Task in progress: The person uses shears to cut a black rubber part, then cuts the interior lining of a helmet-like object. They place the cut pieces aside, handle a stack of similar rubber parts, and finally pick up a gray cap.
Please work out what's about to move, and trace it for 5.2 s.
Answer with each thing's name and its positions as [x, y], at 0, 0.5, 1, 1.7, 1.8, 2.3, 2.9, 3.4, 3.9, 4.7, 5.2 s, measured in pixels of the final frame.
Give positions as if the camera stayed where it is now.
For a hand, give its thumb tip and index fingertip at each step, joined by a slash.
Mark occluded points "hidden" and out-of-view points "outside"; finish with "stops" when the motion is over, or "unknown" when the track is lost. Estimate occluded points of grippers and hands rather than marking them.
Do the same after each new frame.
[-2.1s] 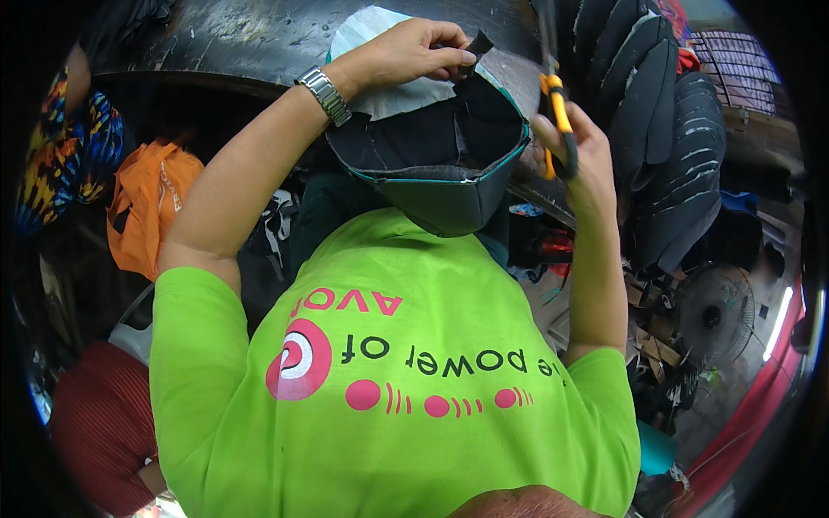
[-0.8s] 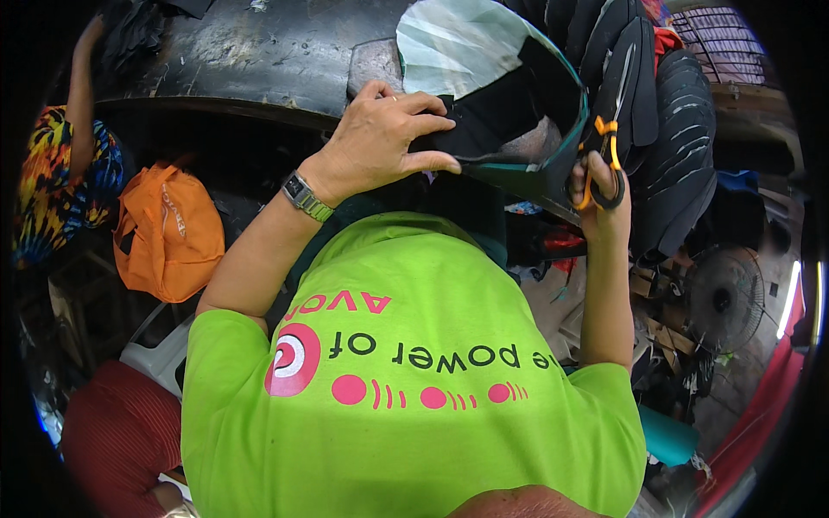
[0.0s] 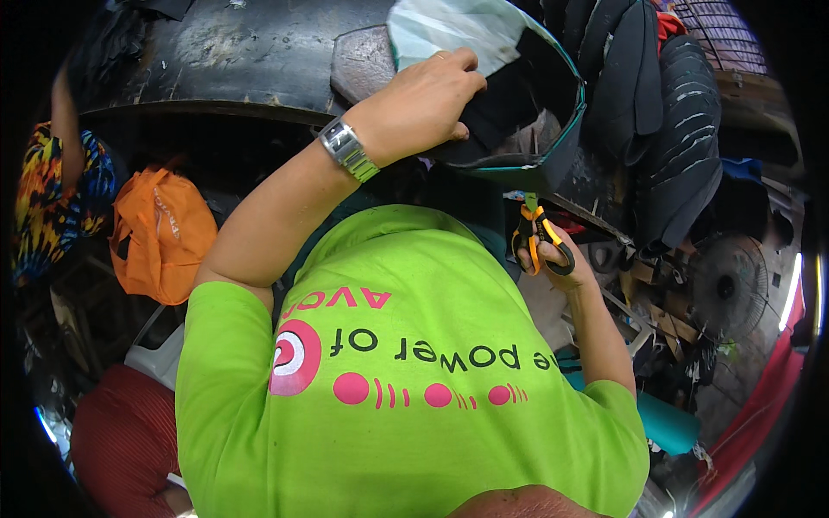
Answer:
yellow and black scissors: [532, 218] [520, 222] [510, 234] [512, 247] [512, 248] [503, 219] [501, 217] [527, 262] [526, 261] [540, 254] [535, 256]
black shoe upper with pale lining and teal edge: [495, 88] [502, 95] [511, 113] [507, 126] [507, 128] [505, 141] [502, 141] stops
left hand: [462, 128]/[476, 87] [479, 127]/[489, 103] [480, 135]/[492, 107] [471, 148]/[482, 137] [469, 152]/[479, 141] [457, 160]/[472, 148] [457, 157]/[466, 147] [452, 160]/[469, 149] [456, 157]/[470, 145] [458, 159]/[473, 148] [449, 158]/[463, 146]
right hand: [540, 245]/[520, 232] [537, 255]/[505, 232] [528, 259]/[502, 244] [557, 251]/[502, 251] [562, 249]/[501, 252] [549, 248]/[492, 251] [544, 259]/[504, 271] [546, 268]/[503, 271] [531, 273]/[499, 265] [566, 247]/[519, 263] [550, 252]/[515, 272]

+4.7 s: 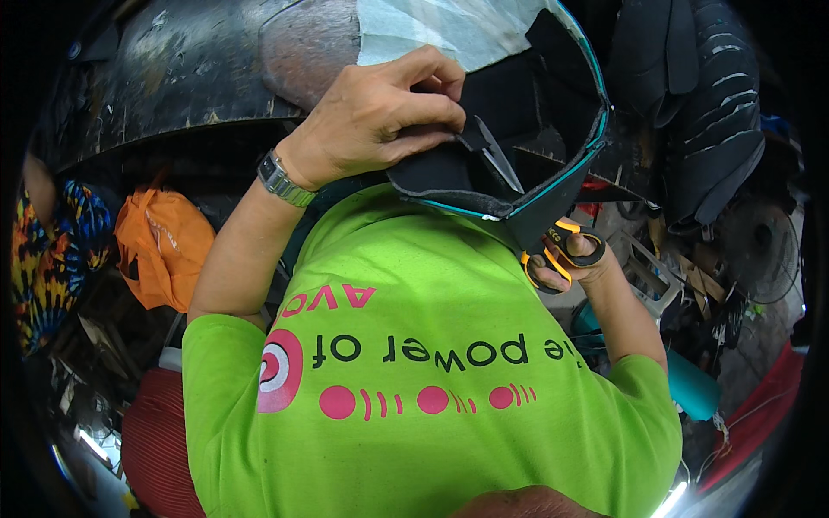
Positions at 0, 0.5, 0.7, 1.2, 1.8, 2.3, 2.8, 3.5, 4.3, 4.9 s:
yellow and black scissors: [551, 241] [544, 243] [545, 245] [546, 249] [555, 246] [545, 247] [530, 251] [541, 249] [547, 242] [511, 190]
left hand: [440, 138]/[454, 124] [428, 137]/[441, 123] [434, 128]/[448, 110] [449, 115]/[454, 99] [446, 121]/[451, 103] [433, 146]/[448, 129] [425, 155]/[440, 136] [435, 112]/[441, 95] [419, 129]/[429, 124] [420, 126]/[421, 117]
right hand: [581, 236]/[526, 249] [561, 242]/[522, 259] [570, 247]/[524, 259] [579, 252]/[516, 251] [582, 246]/[525, 261] [568, 232]/[518, 252] [546, 238]/[504, 257] [569, 240]/[509, 254] [562, 219]/[524, 232] [535, 232]/[523, 236]

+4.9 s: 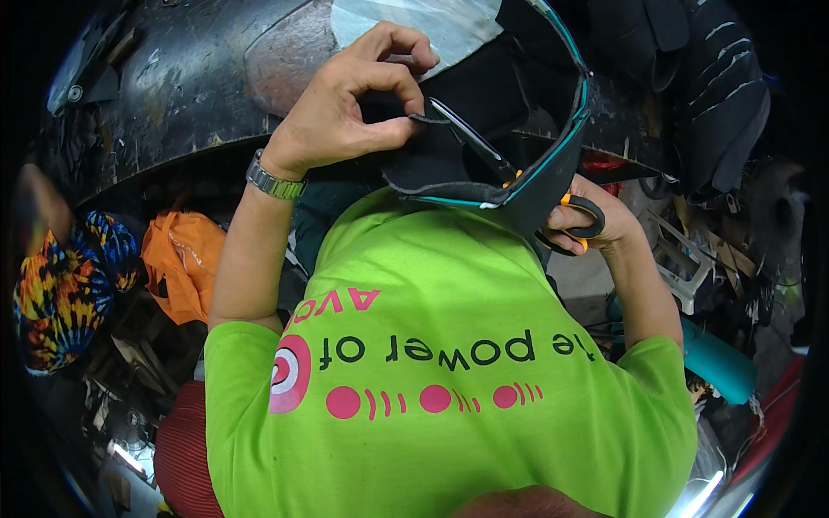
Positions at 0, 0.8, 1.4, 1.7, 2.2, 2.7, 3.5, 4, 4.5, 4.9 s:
yellow and black scissors: [513, 176] [502, 156] [546, 163] [587, 160] [528, 114] [573, 68] [605, 82] [601, 88] [582, 83] [575, 87]
black shoe upper with pale lining and teal edge: [469, 98] [463, 87] [439, 58] [379, 38] [416, 34] [416, 44] [427, 46] stops
left hand: [407, 123]/[406, 114] [399, 106]/[391, 91] [404, 72]/[388, 66] [383, 74]/[387, 29] [405, 86]/[425, 60] [454, 72]/[452, 55] [472, 57]/[468, 46] [466, 57]/[461, 52] [467, 55]/[464, 49] [466, 52]/[465, 44]
right hand: [541, 216]/[532, 222] [545, 198]/[558, 226] [533, 196]/[564, 186] [571, 210]/[603, 211] [543, 179]/[588, 158] [605, 135]/[636, 113] [674, 133]/[675, 96] [666, 139]/[674, 108] [640, 132]/[648, 100] [634, 138]/[639, 109]

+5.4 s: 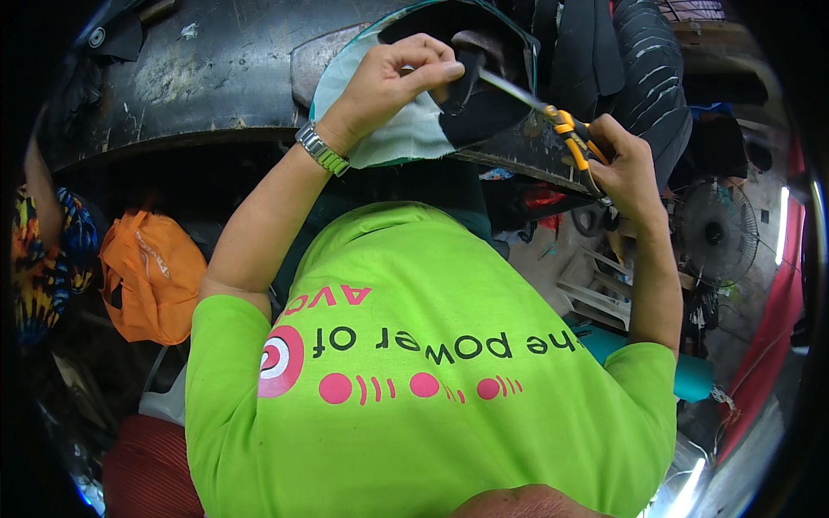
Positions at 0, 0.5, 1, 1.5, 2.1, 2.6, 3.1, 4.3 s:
yellow and black scissors: [553, 114] [543, 129] [517, 131] [486, 161] [501, 164] [521, 124] [526, 82] [552, 128]
black shoe upper with pale lining and teal edge: [427, 80] [423, 80] [416, 30] [384, 64] [382, 61] [394, 53] [410, 76] [356, 27]
left hand: [456, 83]/[451, 85] [438, 168]/[477, 109] [420, 97]/[457, 51] [394, 131]/[437, 89] [404, 126]/[423, 71] [320, 40]/[341, 13] [366, 90]/[351, 34] [320, 27]/outside
right hand: [578, 158]/[593, 143] [535, 160]/[557, 171] [512, 175]/[505, 155] [508, 185]/[481, 202] [503, 198]/[500, 200] [504, 156]/[527, 161] [543, 131]/[564, 113] [548, 158]/[574, 160]

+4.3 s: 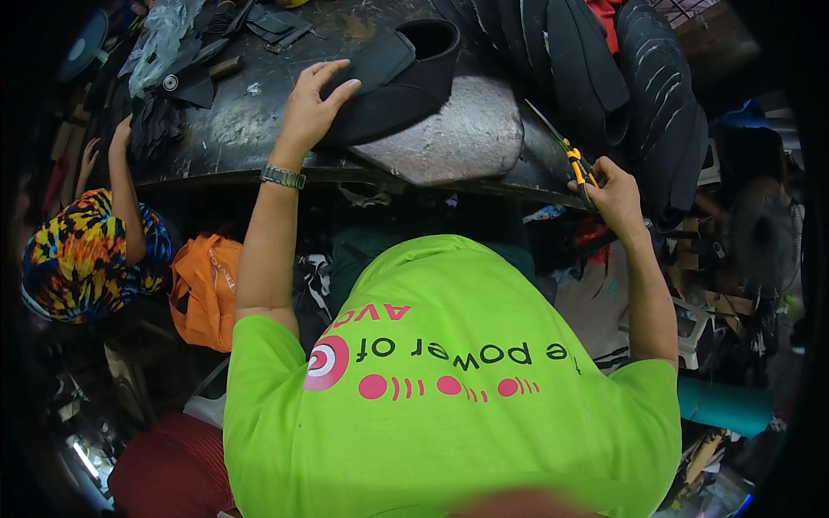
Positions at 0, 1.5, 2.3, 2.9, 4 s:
yellow and black scissors: [571, 154] [475, 208] [482, 214] [472, 216] [467, 214]
black shoe upper with pale lining and teal edge: [386, 85] [426, 81] [432, 137] [424, 143] [422, 140]
left hand: [357, 88]/[340, 58] [446, 78]/[436, 62] [454, 186]/[448, 130] [446, 176]/[453, 136] [449, 165]/[456, 134]
right hand: [572, 184]/[598, 182] [480, 241]/[485, 240] [500, 228]/[461, 224] [466, 217]/[455, 221] [456, 219]/[449, 217]

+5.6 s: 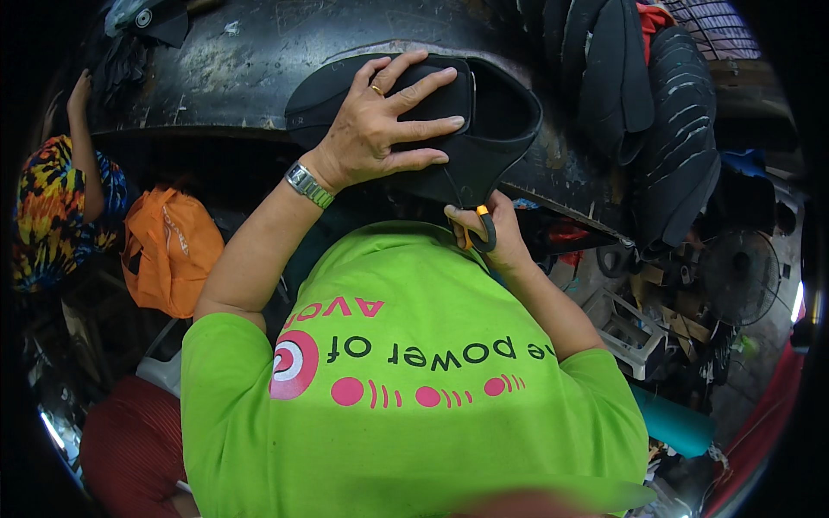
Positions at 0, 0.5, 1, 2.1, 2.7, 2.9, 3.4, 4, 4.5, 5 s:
yellow and black scissors: [474, 215] [476, 215] [543, 212] [575, 166] stops
black shoe upper with pale lining and teal edge: [420, 120] [419, 121] [423, 110] [401, 121] [407, 92] [391, 94] [392, 85] [388, 90] [341, 141] [340, 8]
right hand: [442, 213]/[450, 198] [442, 213]/[452, 199] [557, 252]/[568, 236] [495, 174]/[476, 118] [475, 140]/[490, 112] [464, 127]/[481, 87] [456, 124]/[476, 87] [468, 135]/[472, 109] [417, 173]/[433, 161] [359, 18]/[375, 8]

